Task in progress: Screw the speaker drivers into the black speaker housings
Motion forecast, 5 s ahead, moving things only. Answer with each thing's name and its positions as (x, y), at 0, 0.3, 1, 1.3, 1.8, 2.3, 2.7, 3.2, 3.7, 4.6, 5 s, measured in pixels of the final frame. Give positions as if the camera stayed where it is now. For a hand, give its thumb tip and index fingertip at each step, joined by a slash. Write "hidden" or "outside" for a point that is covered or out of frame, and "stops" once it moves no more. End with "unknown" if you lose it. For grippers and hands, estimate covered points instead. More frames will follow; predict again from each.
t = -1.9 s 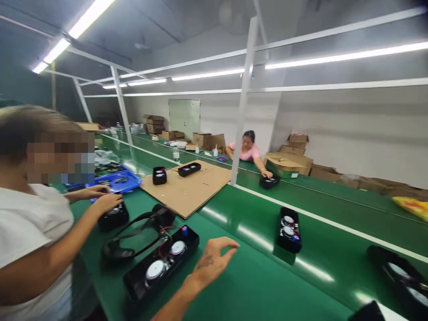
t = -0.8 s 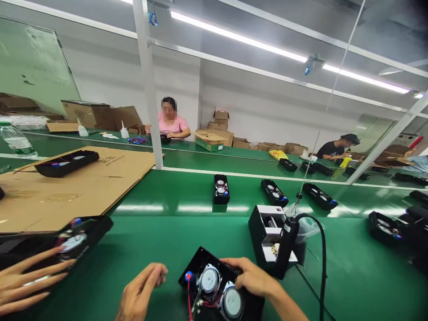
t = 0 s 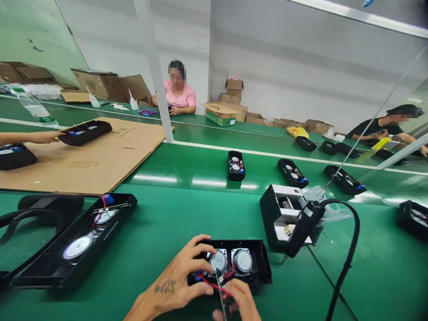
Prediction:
black speaker housing with two drivers: (229, 263) (228, 264) (228, 263) (232, 263) (232, 265) (230, 248) (231, 249) (234, 249) (234, 265) stops
black corded electric screwdriver: (303, 229) (303, 229) (303, 229) (303, 229) (303, 229) (303, 229) (303, 229) (303, 229) (308, 235) (347, 266) (316, 263)
left hand: (214, 294)/(212, 278) (208, 256)/(213, 251) (214, 283)/(214, 262) (211, 295)/(221, 274) (213, 291)/(220, 278) (223, 265)/(209, 262) (224, 266)/(213, 261) (222, 275)/(217, 268) (212, 287)/(216, 283) (224, 287)/(219, 279) (223, 286)/(220, 278)

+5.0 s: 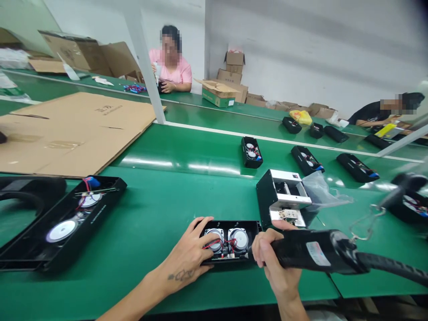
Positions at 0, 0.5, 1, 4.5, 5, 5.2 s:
black speaker housing with two drivers: (227, 243) (227, 242) (232, 241) (215, 141) stops
black speaker housing with two drivers: (68, 223) (68, 223) (68, 223) (68, 223) (145, 237) (172, 242)
black corded electric screwdriver: (311, 251) (341, 243) (372, 236) hidden (303, 215) (303, 215)
left hand: (215, 266)/(212, 259) (214, 267)/(213, 259) (219, 264)/(213, 257) (169, 170)/(169, 163) unknown

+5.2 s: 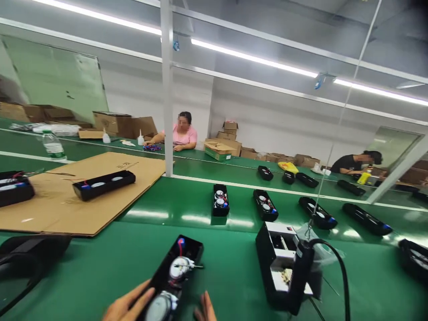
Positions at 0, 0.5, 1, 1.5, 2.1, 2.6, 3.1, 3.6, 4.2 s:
black speaker housing with two drivers: outside outside outside outside outside (231, 304) (232, 303) (236, 304) outside
black corded electric screwdriver: (300, 276) (300, 276) (300, 276) (300, 276) (300, 276) (300, 276) (300, 276) (300, 276) (311, 283)

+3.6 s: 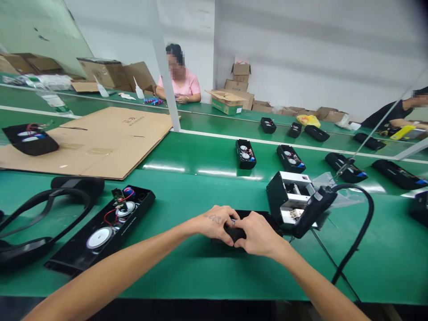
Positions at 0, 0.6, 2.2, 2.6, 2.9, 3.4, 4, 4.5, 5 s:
black speaker housing with two drivers: (246, 228) (246, 240) (243, 240) (245, 240) (243, 239) (239, 238) (240, 241) stops
black corded electric screwdriver: (313, 212) (319, 219) hidden hidden (337, 240) (340, 201) (332, 243) (318, 241) (317, 241)
left hand: (234, 249)/(228, 241) (231, 262)/(228, 255) (235, 260)/(239, 252) (235, 255)/(243, 249) (231, 261)/(230, 252) (248, 259)/(246, 246) (250, 258)/(246, 256) stops
right hand: (236, 245)/(233, 238) (301, 212)/(305, 212) unknown

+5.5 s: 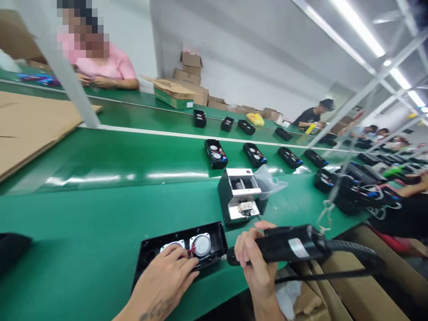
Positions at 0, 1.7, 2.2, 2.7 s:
black corded electric screwdriver: (278, 246) (292, 246) (292, 258) (290, 260)
left hand: (198, 265)/(198, 267) (216, 312)/(219, 290) unknown
right hand: (253, 238)/(259, 228) (275, 247)/(276, 234) (285, 252)/(286, 241) (283, 250)/(285, 241)

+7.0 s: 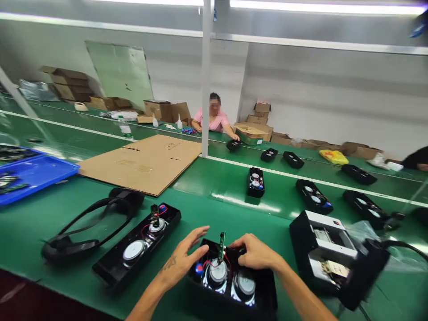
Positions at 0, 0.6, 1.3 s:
black speaker housing with two drivers: (232, 281) (255, 280) (259, 281)
left hand: (207, 246)/(209, 228) (235, 278)/(236, 260) (238, 319)/(244, 300)
right hand: (243, 264)/(224, 256) (244, 256)/(240, 252) (255, 302)/(241, 309)

